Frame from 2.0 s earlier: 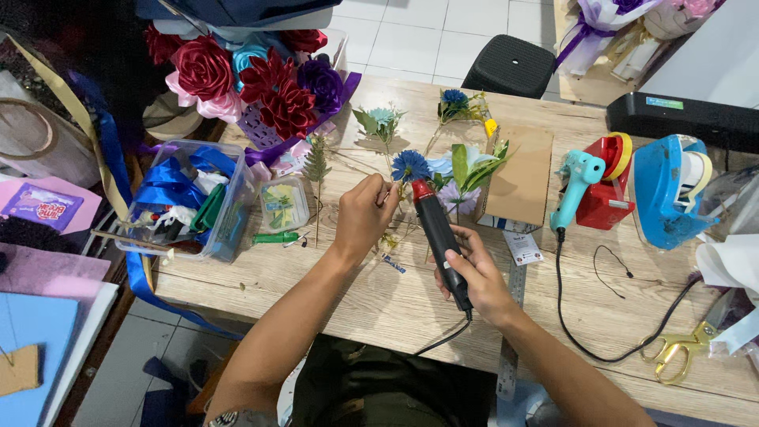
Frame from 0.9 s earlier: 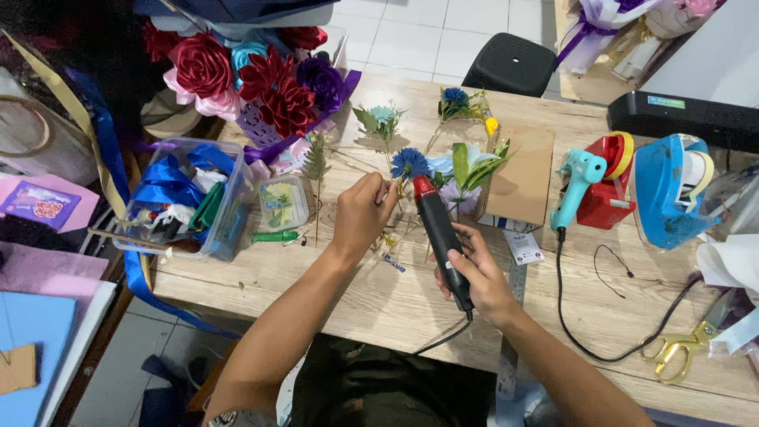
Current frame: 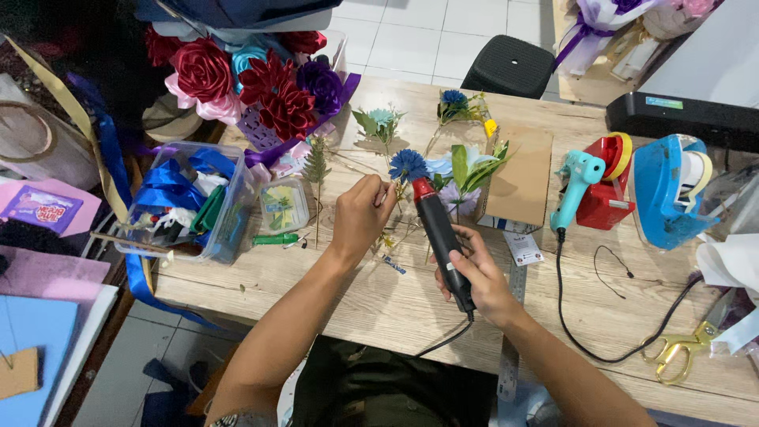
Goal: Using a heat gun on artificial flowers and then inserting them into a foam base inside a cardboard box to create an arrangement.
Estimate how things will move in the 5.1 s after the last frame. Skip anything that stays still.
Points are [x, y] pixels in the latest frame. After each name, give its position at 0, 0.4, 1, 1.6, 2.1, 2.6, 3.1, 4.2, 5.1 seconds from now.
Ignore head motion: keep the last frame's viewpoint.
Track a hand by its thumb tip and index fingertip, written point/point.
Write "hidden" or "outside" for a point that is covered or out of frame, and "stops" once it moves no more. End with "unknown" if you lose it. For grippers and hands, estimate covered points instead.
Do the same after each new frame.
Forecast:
dark blue artificial flower stem: [407, 167] [405, 170] [407, 165] [421, 170] [410, 165] [423, 171] [420, 168] [374, 137] [389, 165]
left hand: [391, 187]/[376, 207] [391, 187]/[377, 209] [387, 182]/[369, 198] [398, 185]/[377, 197] [389, 182]/[374, 196] [401, 190]/[386, 206] [398, 187]/[383, 204] [350, 157]/[348, 153] [368, 177]/[369, 176]

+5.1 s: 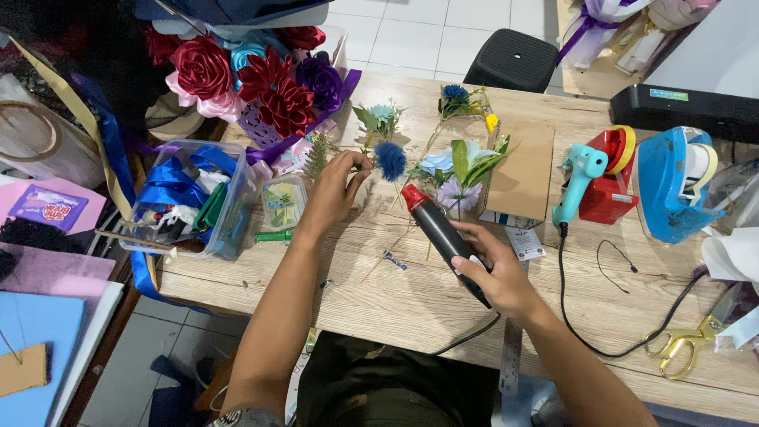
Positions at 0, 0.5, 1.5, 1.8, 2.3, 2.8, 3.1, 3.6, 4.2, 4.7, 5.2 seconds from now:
black heat gun with red nozzle: [445, 238] [450, 236] [449, 235] [448, 236] [442, 243] [440, 244] [451, 232] [452, 232] [450, 233] [457, 229] [458, 230]
dark blue artificial flower stem: [389, 160] [388, 164] [388, 179] [389, 182] [391, 184] [394, 182] [375, 140] [340, 156] [321, 151] stops
mint artificial flower with leaves: [381, 119] [381, 119] [381, 119] [381, 119] [381, 119] [381, 119] [381, 119] [381, 119] [385, 135] [401, 144] [377, 152]
left hand: [368, 172]/[369, 170] [368, 174]/[352, 178] [372, 177]/[378, 174] [371, 181]/[380, 177] [373, 179]/[382, 173] [370, 177]/[379, 174] [351, 160]/[357, 148] [357, 172]/[349, 173] [386, 195]/[369, 193] [368, 190]/[361, 185] [377, 180]/[370, 173]
right hand: [455, 259]/[452, 224] [459, 257]/[458, 223] [460, 255]/[455, 220] [458, 259]/[453, 220] [453, 267]/[446, 227] [453, 264]/[446, 226] [462, 252]/[457, 217] [464, 251]/[460, 216] [462, 252]/[459, 219] [468, 248]/[465, 212] [468, 248]/[466, 214]

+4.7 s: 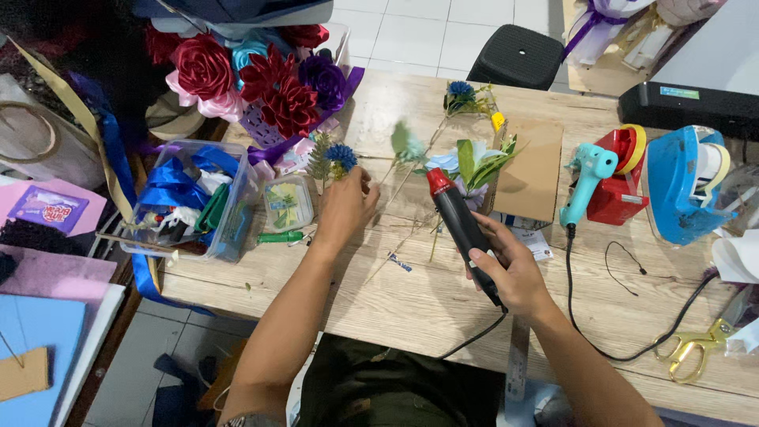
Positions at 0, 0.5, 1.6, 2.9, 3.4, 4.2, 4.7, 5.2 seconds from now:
black heat gun with red nozzle: [464, 231] [464, 232] [469, 235] [450, 250] [446, 252] [453, 241] [454, 243] [448, 246]
mint artificial flower with leaves: [407, 145] [383, 153] [389, 196] [396, 184] [397, 183] [395, 189] [396, 197] [398, 195]
left hand: [373, 190]/[366, 186] [382, 180]/[375, 174] [376, 177]/[387, 170] [369, 174]/[377, 168] [367, 173]/[377, 167] [369, 172]/[375, 168] [375, 173]/[382, 171] [376, 174]/[382, 173]
right hand: [475, 250]/[472, 214] [475, 250]/[473, 216] [478, 258]/[475, 219] [463, 272]/[457, 232] [461, 275]/[454, 234] [465, 262]/[460, 225] [464, 264]/[461, 225] [461, 267]/[457, 226]

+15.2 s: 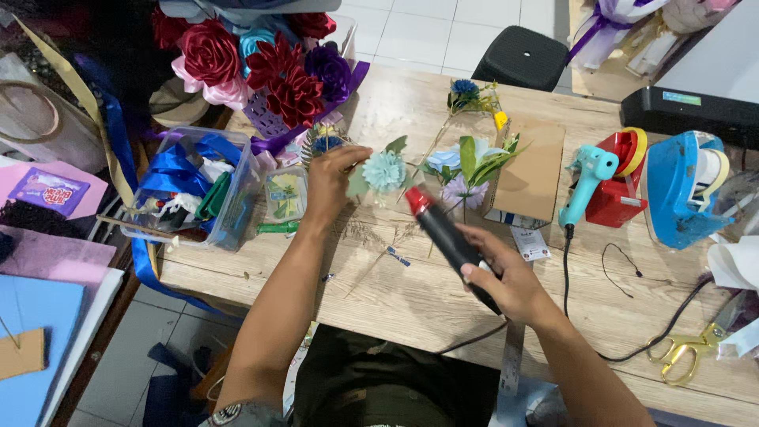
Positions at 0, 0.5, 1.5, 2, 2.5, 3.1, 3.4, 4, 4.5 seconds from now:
mint artificial flower with leaves: [383, 171] [371, 153] [397, 160] [397, 149] [397, 158] [393, 150] [392, 144] [392, 159] [394, 152]

